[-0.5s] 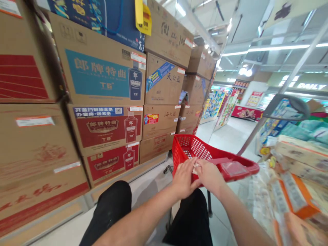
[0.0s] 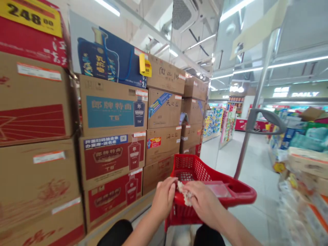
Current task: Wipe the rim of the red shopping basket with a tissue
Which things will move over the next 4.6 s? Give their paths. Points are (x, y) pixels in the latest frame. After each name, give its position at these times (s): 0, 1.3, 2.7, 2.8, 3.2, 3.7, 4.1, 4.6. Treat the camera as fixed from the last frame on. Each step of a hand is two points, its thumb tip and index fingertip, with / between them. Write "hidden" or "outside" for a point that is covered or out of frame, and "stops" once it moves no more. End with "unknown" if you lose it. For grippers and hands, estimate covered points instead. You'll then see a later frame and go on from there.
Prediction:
white tissue: (184, 193) (167, 183) (174, 188) (174, 175) (181, 186) (179, 184) (182, 185) (185, 182)
red shopping basket cart: (201, 186) (192, 179) (188, 178) (188, 178) (188, 182) (186, 183) (187, 185) (189, 186)
left hand: (175, 186)/(179, 181) (167, 182)/(173, 176) (172, 173)/(169, 181) (175, 173)/(171, 183) (173, 178)/(171, 183) (172, 177)/(170, 183) (172, 180)/(170, 185) (172, 180)/(169, 185)
right hand: (193, 195)/(183, 189) (170, 187)/(168, 182) (178, 187)/(172, 175) (178, 184)/(172, 178) (186, 186)/(181, 175) (183, 181)/(183, 177) (184, 180)/(185, 178) (185, 180)/(187, 179)

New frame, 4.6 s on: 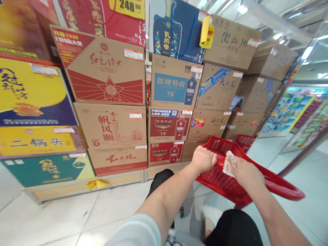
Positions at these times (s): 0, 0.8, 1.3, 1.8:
left hand: (216, 157)/(212, 160) (213, 156)/(209, 159) (211, 156)/(207, 159) (209, 155)/(207, 159)

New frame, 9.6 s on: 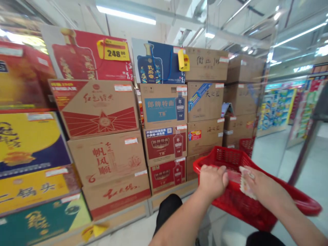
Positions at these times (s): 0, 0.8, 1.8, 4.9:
white tissue: (247, 183) (238, 185) (232, 179) hidden
red shopping basket cart: (243, 183) (236, 179) (234, 177) (242, 176)
left hand: (227, 175)/(225, 168) (219, 169)/(221, 165) (222, 170)/(222, 165) unknown
right hand: (248, 175)/(242, 170) (242, 178)/(241, 173) (232, 171)/(230, 169) (260, 176)/(260, 181)

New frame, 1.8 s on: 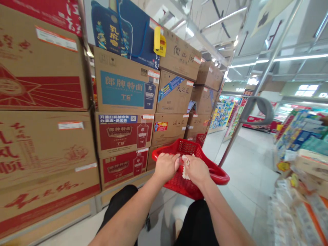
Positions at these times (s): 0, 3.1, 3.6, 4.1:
white tissue: (185, 167) hidden hidden (178, 161)
red shopping basket cart: (187, 165) (193, 164) (199, 167) (196, 168)
right hand: (186, 161)/(185, 159) (205, 163)/(204, 167) (206, 166)/(204, 170) (214, 169)/(214, 174)

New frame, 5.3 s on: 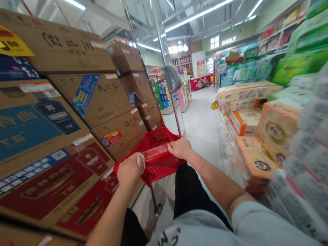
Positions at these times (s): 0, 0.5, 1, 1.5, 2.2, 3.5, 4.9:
white tissue: (141, 163) (142, 159) (146, 157) (151, 155) (155, 156) (138, 160) (132, 166)
left hand: (140, 157)/(139, 157) (142, 154)/(141, 158) (145, 152)/(145, 151) (151, 153)/(150, 149) (155, 154)/(155, 148) (135, 155)/(136, 155) (128, 161)/(129, 162)

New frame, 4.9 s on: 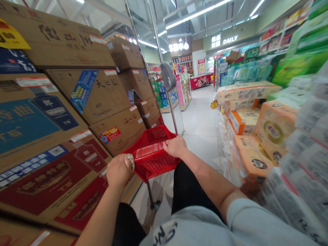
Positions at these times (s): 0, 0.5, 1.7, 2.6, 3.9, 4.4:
white tissue: (130, 162) (133, 163) (146, 151) (153, 151) (155, 154) (146, 157)
left hand: (127, 157)/(127, 158) (131, 160)/(130, 156) (145, 149)/(144, 143) (152, 150)/(151, 144) (153, 153)/(155, 144) (147, 156)/(146, 144)
right hand: (164, 142)/(168, 144) (165, 142)/(169, 144) (165, 142)/(169, 144) (164, 142)/(167, 144) (161, 144)/(165, 146) (163, 154)/(161, 144)

